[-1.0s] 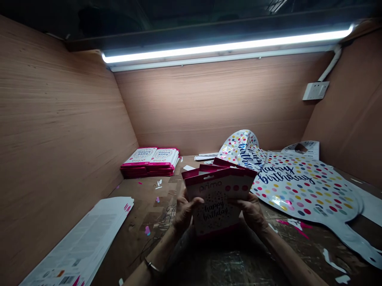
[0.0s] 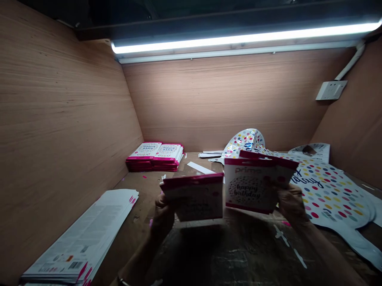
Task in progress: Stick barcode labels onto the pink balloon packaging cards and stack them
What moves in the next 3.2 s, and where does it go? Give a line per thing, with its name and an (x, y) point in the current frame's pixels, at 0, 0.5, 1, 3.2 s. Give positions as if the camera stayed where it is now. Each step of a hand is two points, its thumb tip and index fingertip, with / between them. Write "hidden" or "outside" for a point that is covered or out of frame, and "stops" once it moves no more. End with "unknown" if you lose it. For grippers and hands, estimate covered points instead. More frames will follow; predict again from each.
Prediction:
bunch of pink balloon packaging cards: (226, 191) (217, 209) (222, 211) (230, 225)
left hand: (184, 201)/(181, 194) (204, 205)/(193, 191) (210, 221)/(202, 199) (197, 203)/(204, 206)
right hand: (266, 187)/(270, 183) (252, 202)/(229, 208) (230, 235)/(229, 230) (238, 188)/(224, 203)

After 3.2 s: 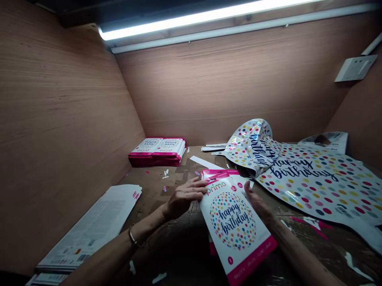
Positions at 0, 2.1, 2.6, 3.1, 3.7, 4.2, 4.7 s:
bunch of pink balloon packaging cards: (234, 222) hidden hidden hidden (215, 197) stops
right hand: (243, 183)/(228, 198) outside unknown

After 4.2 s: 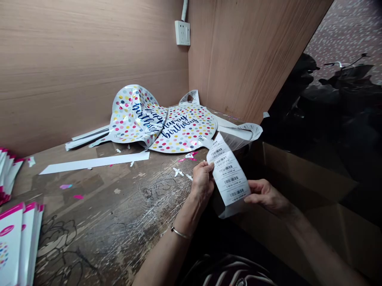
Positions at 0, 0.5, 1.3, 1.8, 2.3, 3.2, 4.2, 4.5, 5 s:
long strip of barcode labels: (229, 175) (235, 182) (226, 172) (221, 174) (244, 188) (240, 201) (244, 197) (244, 195) (242, 190)
white barcode label: hidden hidden hidden hidden (280, 160) (242, 157) stops
white barcode label: hidden hidden hidden hidden hidden hidden (261, 174) (248, 139) (246, 148)
left hand: (216, 162)/(212, 163) (238, 196)/(234, 187) (225, 196)/(225, 199) (224, 203)/(227, 207) (233, 230)/(226, 231) (235, 220)/(241, 203) (231, 226)/(243, 214) (231, 230)/(244, 221) (229, 219)/(238, 202)
right hand: (246, 202)/(236, 192) (244, 186)/(242, 182) (226, 193)/(215, 187) (228, 195)/(220, 193) (282, 156)/(278, 156) (244, 201)/(238, 201) (263, 163)/(259, 165) (244, 144)/(243, 148) (259, 169)/(260, 174)

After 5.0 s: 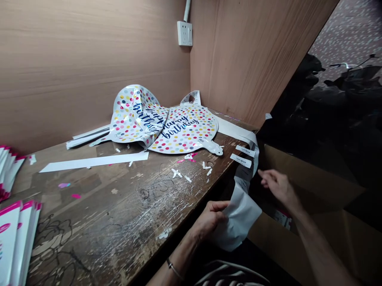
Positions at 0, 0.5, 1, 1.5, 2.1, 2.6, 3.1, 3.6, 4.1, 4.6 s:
long strip of barcode labels: (241, 195) (243, 196) (241, 191) (241, 192) (235, 203) (239, 196) (240, 196) (245, 187) (244, 195) (250, 190)
white barcode label: hidden (254, 197) (242, 204) (241, 202) (230, 165) (233, 168) stops
white barcode label: hidden hidden hidden hidden hidden hidden hidden (236, 210) (263, 188) (220, 176)
left hand: (227, 224)/(237, 207) (242, 209)/(242, 202) (240, 209)/(242, 207) (239, 213)/(243, 213) (228, 219)/(228, 213) (233, 221)/(233, 212) (235, 212)/(235, 214) (238, 217)/(236, 221) (233, 219)/(232, 217) (235, 222)/(233, 219)
right hand: (260, 173)/(261, 178) (251, 202)/(254, 191) (246, 203)/(240, 198) (245, 199)/(242, 205) (225, 166)/(222, 170) (248, 207)/(247, 202) (249, 208)/(248, 202) (239, 212)/(233, 211) (269, 186)/(266, 187) (210, 181)/(212, 179)

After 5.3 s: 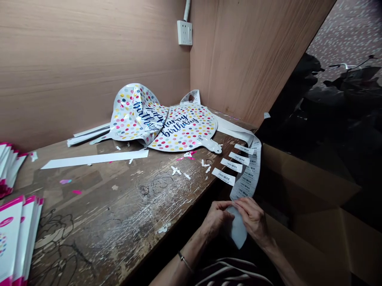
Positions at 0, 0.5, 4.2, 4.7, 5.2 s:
bunch of pink balloon packaging cards: (17, 241) (17, 241) outside (11, 246) (25, 249)
left hand: (235, 219)/(241, 206) (236, 220)/(243, 207) outside outside outside
right hand: (239, 204)/(233, 203) (243, 202)/(240, 207) outside (19, 255)/(7, 235) (18, 222)/(24, 210)

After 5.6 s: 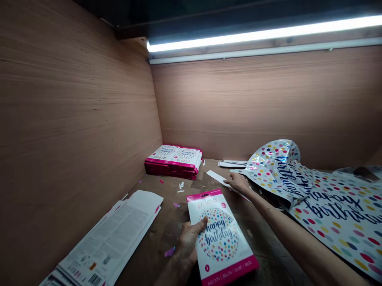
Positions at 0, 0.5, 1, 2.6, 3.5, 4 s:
bunch of pink balloon packaging cards: (219, 235) (221, 238) (222, 238) (251, 274) (311, 268) outside
plain white paper band: (230, 184) (244, 186) (240, 216) (257, 257) (322, 265) (228, 246)
left hand: (209, 219)/(211, 219) (209, 220)/(212, 219) (210, 221)/(212, 217) (234, 251)/(229, 236) unknown
right hand: (226, 179)/(230, 179) (230, 181)/(236, 186) (237, 218)/(249, 217) (273, 220)/(256, 232) (342, 275)/(323, 254) (297, 285)/(291, 284)

